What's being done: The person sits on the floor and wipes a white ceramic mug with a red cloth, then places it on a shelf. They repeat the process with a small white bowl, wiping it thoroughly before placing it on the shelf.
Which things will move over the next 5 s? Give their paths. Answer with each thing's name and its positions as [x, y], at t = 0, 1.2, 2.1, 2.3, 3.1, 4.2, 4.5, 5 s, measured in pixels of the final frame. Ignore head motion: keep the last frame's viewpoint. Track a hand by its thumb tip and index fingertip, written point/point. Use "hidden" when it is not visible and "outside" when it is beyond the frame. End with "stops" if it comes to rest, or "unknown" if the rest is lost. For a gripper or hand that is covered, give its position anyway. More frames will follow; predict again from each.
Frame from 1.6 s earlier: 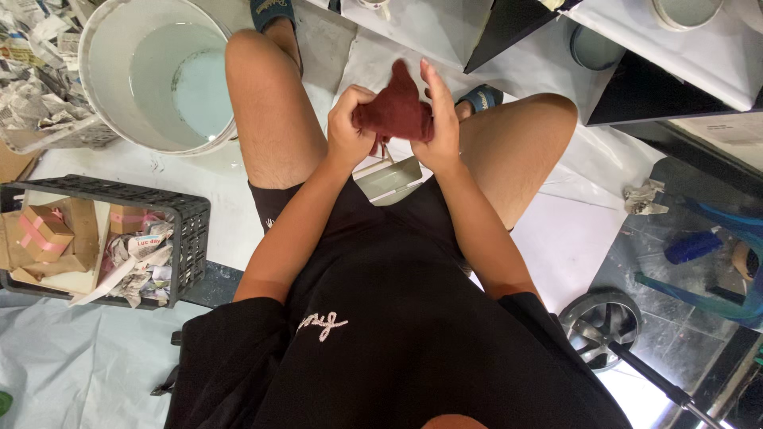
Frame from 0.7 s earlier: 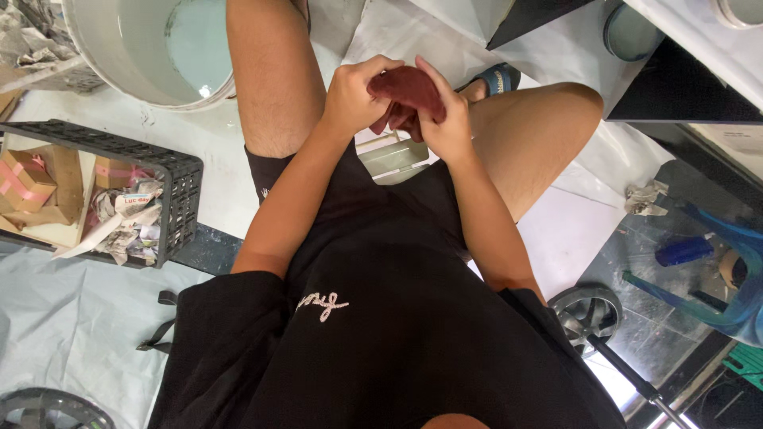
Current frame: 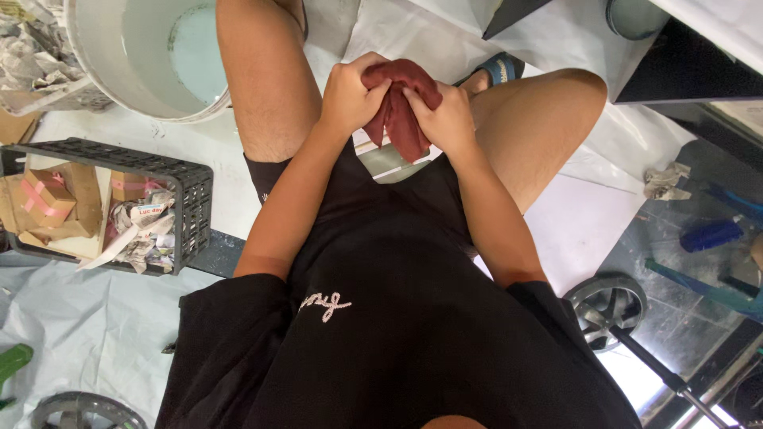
red cloth: [401, 101] [418, 85] [440, 94] [463, 111] [592, 175] [538, 153] [554, 140] [493, 97]
small white bowl with blue-green pattern: hidden hidden [432, 61] [457, 102] [521, 84] hidden hidden hidden
left hand: [387, 77]/[390, 64] [394, 78]/[394, 60] [420, 176]/[437, 178] [411, 119]/[420, 91] [477, 87]/[474, 105] [553, 18]/[541, 37] [543, 34]/[533, 53] outside
right hand: [407, 91]/[410, 87] [428, 81]/[424, 76] [421, 97]/[457, 46] [438, 101]/[455, 58] [573, 140]/[628, 106] [534, 124]/[528, 121] [558, 115]/[552, 112] [482, 57]/[480, 58]

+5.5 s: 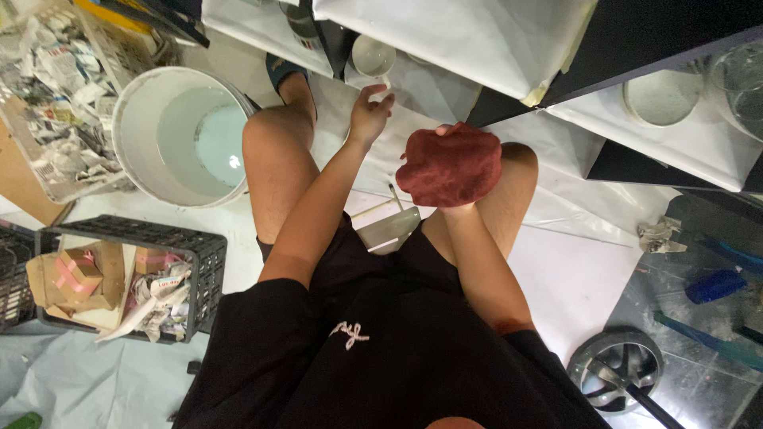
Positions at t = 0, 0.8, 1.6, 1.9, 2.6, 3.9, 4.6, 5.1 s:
red cloth: [449, 166] [413, 166] [390, 207] [391, 176] [388, 210] [399, 189] [366, 221] [366, 210]
white mug with colorful motifs: [372, 56] [327, 96] [118, 177] [151, 166] [354, 213] [368, 196] [353, 188] [346, 189]
left hand: [393, 98]/[385, 88] [306, 118]/[320, 127] [150, 174]/[146, 178] [179, 186]/[204, 198] [364, 178]/[357, 188] [360, 186]/[371, 159] [340, 176]/[356, 158] [339, 182]/[357, 169]
right hand: [429, 149]/[426, 165] [399, 142]/[395, 151] [369, 191]/[370, 184] [377, 186]/[379, 174] [393, 220]/[389, 200] [398, 177]/[385, 169] [359, 237]/[355, 192] [354, 221]/[353, 197]

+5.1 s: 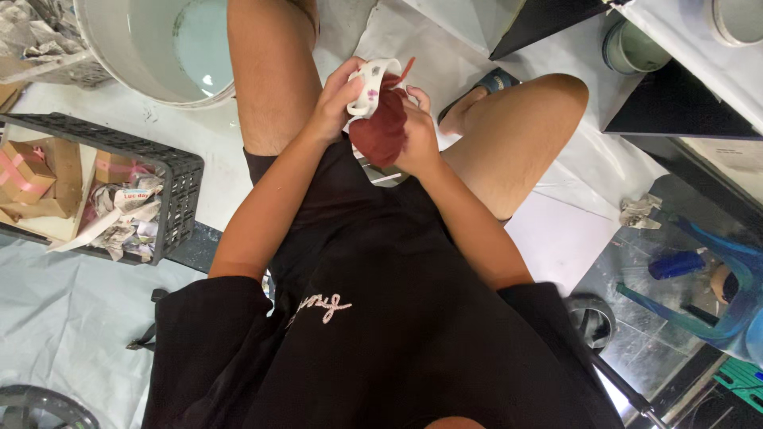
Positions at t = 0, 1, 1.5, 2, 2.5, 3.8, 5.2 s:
red cloth: [380, 125] [437, 69] [426, 72] [371, 65] [354, 82] [399, 122] [398, 114]
white mug with colorful motifs: [371, 86] [353, 52] [365, 62] hidden hidden hidden [382, 98]
left hand: [358, 85]/[376, 77] [315, 45]/[359, 46] [331, 48]/[370, 57] [354, 58]/[381, 62] [378, 76]/[392, 60] [399, 137]/[411, 83] [382, 69]/[402, 85]
right hand: [364, 137]/[369, 106] [472, 90]/[457, 46] [448, 74]/[441, 65] [402, 98]/[389, 45] [369, 120]/[377, 72] [393, 118]/[391, 103] [378, 139]/[380, 114]

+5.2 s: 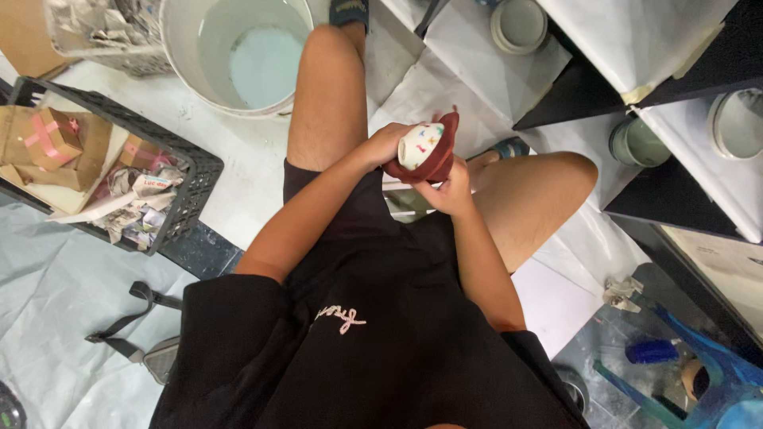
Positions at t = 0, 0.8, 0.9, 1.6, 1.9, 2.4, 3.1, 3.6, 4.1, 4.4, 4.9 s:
red cloth: [434, 160] [441, 159] [441, 159] [423, 177] [427, 169] [430, 174] [461, 173] [443, 168] [412, 162] [427, 143] [450, 155]
white mug with colorful motifs: [420, 144] [426, 145] [426, 146] [421, 161] [417, 151] [405, 160] [441, 157] [431, 145] [412, 130] [403, 119] [423, 146]
left hand: [422, 120]/[435, 137] [414, 116]/[411, 132] [417, 117]/[411, 132] [426, 163]/[419, 158] [407, 122]/[403, 139] [420, 139]/[429, 144] [434, 186]/[453, 128] [432, 175]/[444, 113] [411, 136]/[419, 121] [387, 97]/[422, 108] [416, 159]/[431, 135]
right hand: [412, 177]/[419, 156] [405, 175]/[420, 158] [405, 177]/[423, 158] [411, 190]/[416, 180] [409, 178]/[418, 158] [395, 179]/[422, 145] [472, 142]/[450, 129] [447, 166]/[438, 135] [400, 171]/[402, 149] [398, 166]/[401, 145] [402, 168]/[442, 128]

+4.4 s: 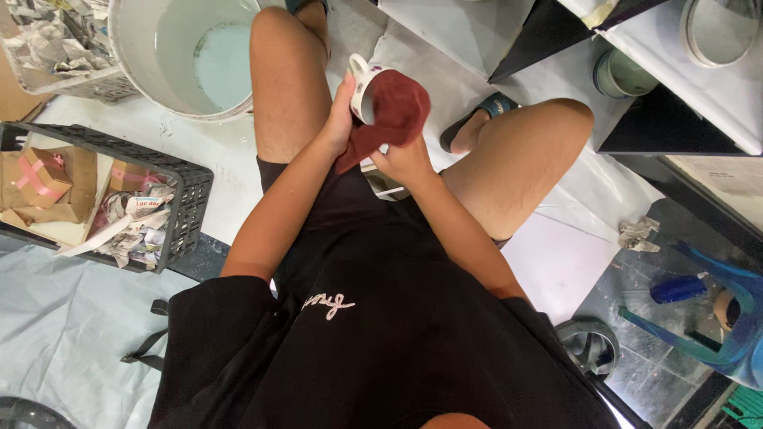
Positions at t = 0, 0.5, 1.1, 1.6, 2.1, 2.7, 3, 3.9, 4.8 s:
red cloth: [391, 113] [414, 121] [417, 115] [409, 120] [456, 115] [398, 120] [411, 122] [407, 128] [403, 116]
white mug with colorful motifs: [365, 92] [388, 117] [394, 114] [388, 108] [385, 87] [382, 93] [393, 91] [381, 125] [389, 95]
left hand: [343, 71]/[383, 76] [386, 131]/[400, 103] [402, 146]/[397, 87] [396, 129]/[388, 86] [362, 87]/[382, 83] [372, 94]/[398, 92] [388, 104]/[393, 90] [385, 115]/[373, 127] [376, 93]/[396, 87]
right hand: [366, 143]/[364, 120] [368, 144]/[399, 93] [370, 172]/[418, 64] [361, 133]/[394, 69] [396, 126]/[412, 75] [384, 125]/[390, 108] [396, 116]/[396, 101] [374, 132]/[381, 97] [379, 123]/[399, 81]

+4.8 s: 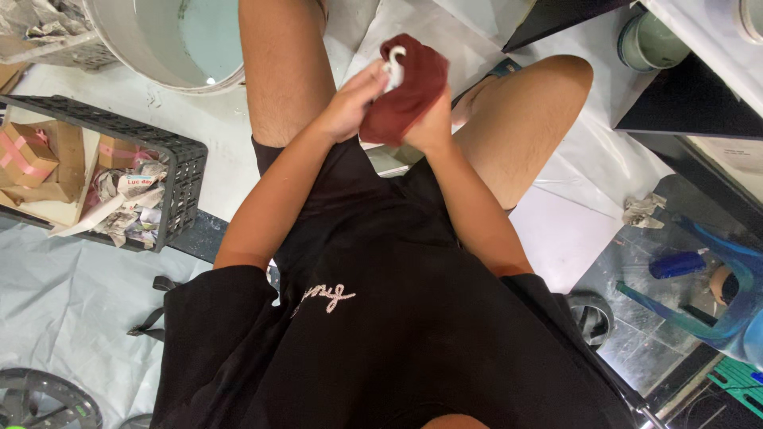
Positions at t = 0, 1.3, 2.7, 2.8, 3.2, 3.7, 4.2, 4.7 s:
red cloth: [408, 95] [399, 100] [399, 100] [404, 95] [412, 86] [407, 94] [417, 109] [415, 95]
white mug with colorful motifs: [393, 72] [366, 80] [399, 75] [392, 74] [377, 83] [367, 86] [395, 76] [392, 75]
left hand: [379, 70]/[400, 62] [348, 46]/[374, 54] [389, 73]/[400, 83] [384, 68]/[396, 79] [362, 53]/[383, 62] [340, 40]/[369, 50] [367, 59]/[392, 60] [377, 64]/[395, 63]
right hand: [382, 103]/[405, 56] [388, 105]/[397, 93] [382, 94]/[393, 59] [373, 108]/[381, 71] [385, 107]/[395, 79] [366, 125]/[378, 83] [390, 104]/[411, 61] [374, 110]/[381, 78]

